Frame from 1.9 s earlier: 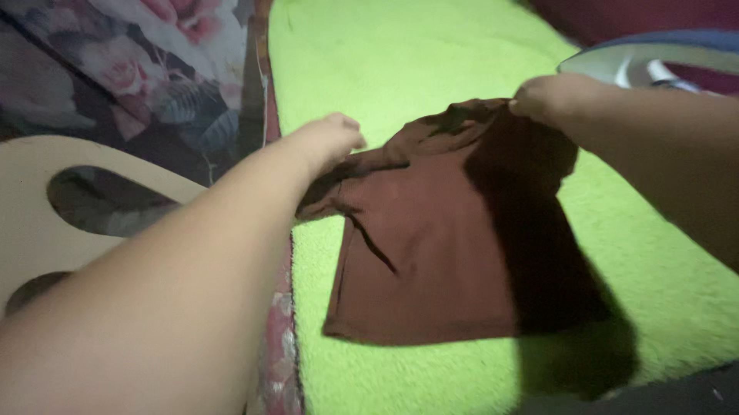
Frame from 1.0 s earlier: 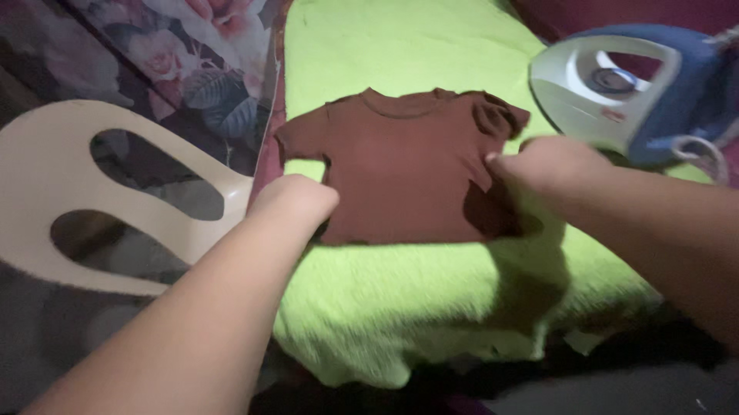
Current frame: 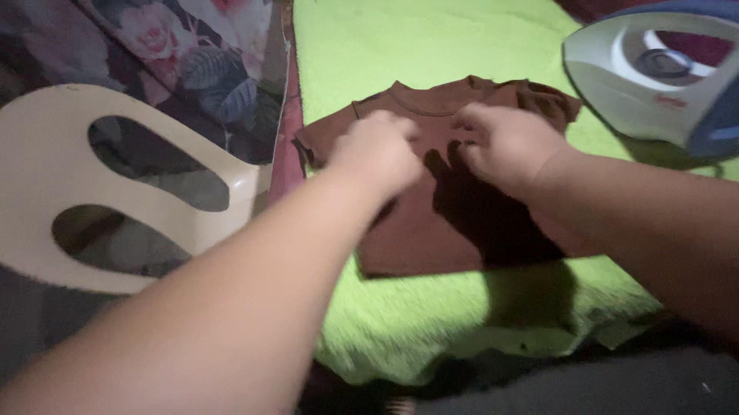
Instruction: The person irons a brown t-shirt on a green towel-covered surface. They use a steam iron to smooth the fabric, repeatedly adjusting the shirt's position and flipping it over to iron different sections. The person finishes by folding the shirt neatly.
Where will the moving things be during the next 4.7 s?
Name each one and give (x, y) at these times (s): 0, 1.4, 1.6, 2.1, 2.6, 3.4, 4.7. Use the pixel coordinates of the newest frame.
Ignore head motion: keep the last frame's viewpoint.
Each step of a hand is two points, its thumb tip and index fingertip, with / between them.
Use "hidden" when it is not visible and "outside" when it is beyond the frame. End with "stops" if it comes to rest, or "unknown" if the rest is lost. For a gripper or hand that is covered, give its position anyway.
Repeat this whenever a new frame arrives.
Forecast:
brown t-shirt: (439, 184) (487, 207) (491, 205) (479, 206) (475, 201) (489, 189) (488, 190)
blue and white steam iron: (658, 78) (640, 116) (642, 115) (657, 106) (679, 95) (701, 62) outside
left hand: (403, 160)/(409, 138) (540, 82)/(532, 74) (552, 104)/(539, 96) (543, 97)/(528, 96) (532, 82)/(534, 77) (541, 105)/(551, 101) (532, 63)/(539, 67)
right hand: (468, 155)/(466, 124) (685, 57)/(666, 9) (680, 54)/(661, 6) (680, 57)/(661, 10) (680, 62)/(661, 13) (685, 40)/outside (562, 69)/(547, 88)

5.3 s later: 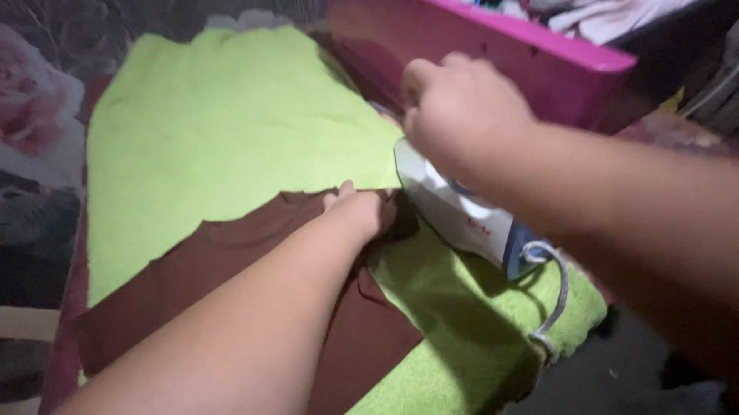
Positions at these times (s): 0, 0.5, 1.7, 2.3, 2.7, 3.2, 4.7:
brown t-shirt: (352, 305) (350, 307) (310, 318) (316, 322) (316, 317) (282, 336) (287, 321)
blue and white steam iron: (462, 210) (507, 197) (371, 255) (382, 247) (372, 321) (272, 315) (276, 358)
left hand: (392, 206)/(396, 186) (374, 196)/(378, 168) (305, 255)/(304, 219) (310, 259)/(312, 217) (316, 253)/(309, 216) (264, 282)/(260, 234) (290, 276)/(259, 230)
right hand: (426, 123)/(423, 93) (488, 146)/(463, 106) (388, 193)/(374, 149) (403, 187)/(382, 144) (406, 233)/(393, 169) (342, 226)/(327, 178) (339, 264)/(333, 214)

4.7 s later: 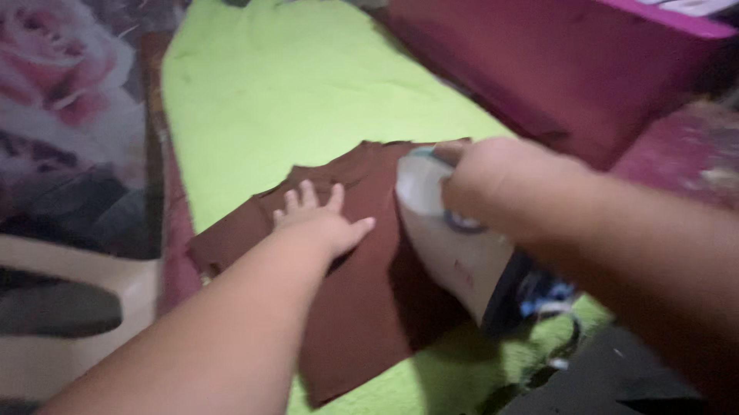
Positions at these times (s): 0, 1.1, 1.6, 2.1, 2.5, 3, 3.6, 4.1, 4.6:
brown t-shirt: (364, 265) (342, 284) (344, 265) (359, 281) (342, 285) (350, 297) (350, 292) (317, 282) (352, 305)
blue and white steam iron: (473, 236) (429, 239) (450, 268) (407, 211) (437, 283) (383, 229) (376, 210) (421, 298) (369, 236)
left hand: (372, 221)/(336, 181) (336, 260)/(278, 213) (338, 255)/(281, 211) (336, 258)/(280, 212) (334, 261)/(281, 212) (299, 288)/(242, 243) (300, 284)/(246, 240) (295, 283)/(246, 237) (286, 289)/(248, 237)
right hand: (455, 195)/(436, 157) (404, 194)/(374, 157) (418, 222)/(392, 173) (370, 163)/(354, 131) (406, 244)/(375, 197) (344, 185)/(319, 152) (329, 167)/(314, 132) (379, 255)/(356, 203) (324, 191)/(299, 154)

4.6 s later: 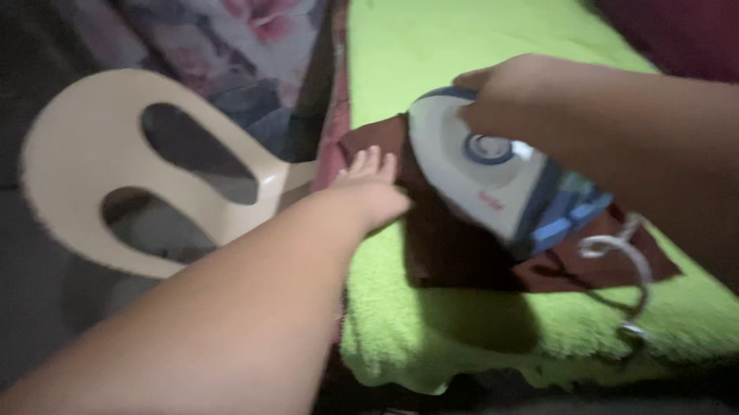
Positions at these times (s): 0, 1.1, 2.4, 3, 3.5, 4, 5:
brown t-shirt: (456, 236) (431, 255) (464, 265) (445, 256) (452, 235) (457, 234) (494, 206)
blue and white steam iron: (502, 173) (469, 209) (457, 198) (468, 190) (514, 197) (545, 211) (646, 239)
left hand: (407, 200)/(387, 150) (394, 205)/(378, 156) (344, 202)/(358, 187) (351, 192)/(359, 187) (425, 192)/(415, 174) (431, 208)/(413, 156) (434, 239)/(404, 202)
right hand: (478, 117)/(464, 80) (448, 153)/(439, 112) (427, 155)/(404, 114) (437, 139)/(418, 96) (505, 134)/(479, 98) (530, 160)/(503, 111) (604, 167)/(584, 116)

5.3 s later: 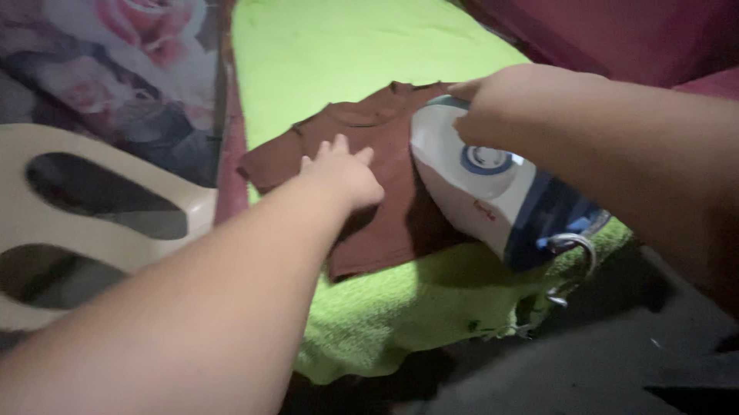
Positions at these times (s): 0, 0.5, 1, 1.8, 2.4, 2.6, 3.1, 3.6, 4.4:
brown t-shirt: (393, 184) (400, 197) (396, 202) (401, 190) (398, 190) (387, 193) (402, 199) (391, 189) (400, 188)
blue and white steam iron: (499, 184) (470, 149) (480, 169) (473, 145) (486, 164) (477, 161) (454, 119) (466, 154) (489, 166)
left hand: (374, 192)/(370, 147) (386, 191)/(371, 145) (390, 189)/(372, 145) (389, 184)/(368, 140) (372, 160)/(343, 131) (351, 136)/(333, 117) (351, 134)/(354, 141) (357, 128)/(358, 131) (387, 100)/(389, 104)
right hand: (477, 129)/(457, 88) (446, 98)/(428, 64) (466, 119)/(441, 80) (454, 100)/(436, 66) (467, 116)/(447, 77) (467, 110)/(444, 71) (426, 72)/(410, 41) (438, 104)/(426, 71) (453, 117)/(441, 81)

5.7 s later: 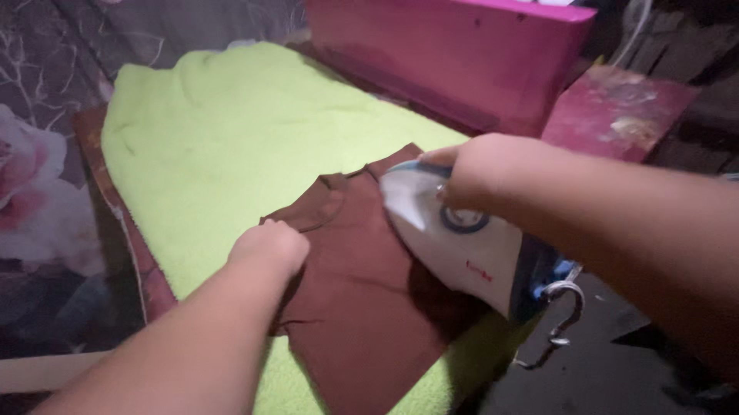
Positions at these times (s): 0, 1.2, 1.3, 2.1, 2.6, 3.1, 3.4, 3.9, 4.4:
brown t-shirt: (364, 277) (348, 303) (358, 303) (362, 314) (368, 304) (359, 334) (360, 313) (365, 345) (352, 348)
blue and white steam iron: (473, 236) (344, 247) (348, 245) (357, 260) (348, 252) (368, 298) (330, 272) (355, 315) (364, 315)
left hand: (295, 235)/(295, 225) (257, 249)/(262, 243) (256, 252)/(264, 240) (236, 277)/(247, 262) (240, 272)/(249, 257) (233, 286)/(242, 253) (212, 324)/(225, 299) (232, 320)/(219, 286) (230, 319)/(221, 280)
right hand: (442, 196)/(412, 157) (316, 207)/(287, 185) (305, 205)/(284, 182) (312, 223)/(298, 197) (297, 214)/(277, 188) (325, 258)/(299, 231) (269, 242)/(256, 212) (298, 289)/(280, 254) (317, 273)/(285, 232)

